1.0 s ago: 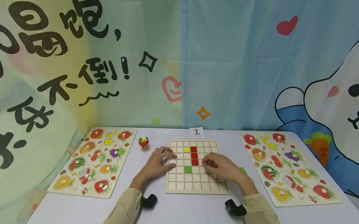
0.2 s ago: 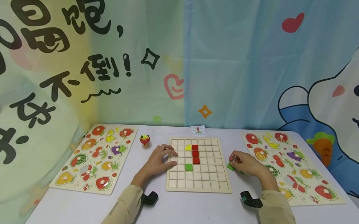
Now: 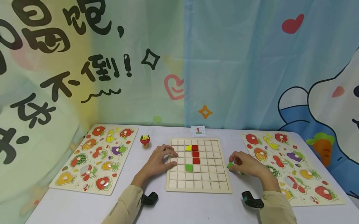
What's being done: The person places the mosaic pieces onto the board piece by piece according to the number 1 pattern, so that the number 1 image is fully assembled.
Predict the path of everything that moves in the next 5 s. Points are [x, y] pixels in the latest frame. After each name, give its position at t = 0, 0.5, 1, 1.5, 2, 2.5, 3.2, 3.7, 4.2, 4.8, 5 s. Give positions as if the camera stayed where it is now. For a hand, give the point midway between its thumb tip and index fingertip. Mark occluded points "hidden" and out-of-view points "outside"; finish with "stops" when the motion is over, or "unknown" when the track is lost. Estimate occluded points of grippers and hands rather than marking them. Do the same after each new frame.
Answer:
green square mosaic tile: [231, 166] [229, 161] [220, 159] [213, 161] [205, 163] [199, 166] stops
green square mosaic tile: [243, 170] [243, 170] [243, 170] [243, 170] [243, 170] [243, 170] [243, 170] hidden hidden [232, 163] [232, 163]
right hand: [232, 163] [231, 160] [222, 157] [215, 159] [206, 162] [201, 166] [199, 167] [211, 162] [237, 165] [233, 161] [232, 162]

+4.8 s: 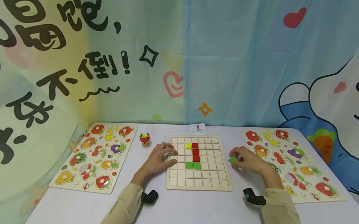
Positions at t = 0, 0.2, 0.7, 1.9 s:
green square mosaic tile: [233, 161] [233, 160] [225, 156] [206, 165]
right hand: [233, 159] [232, 160] [226, 154] [208, 164]

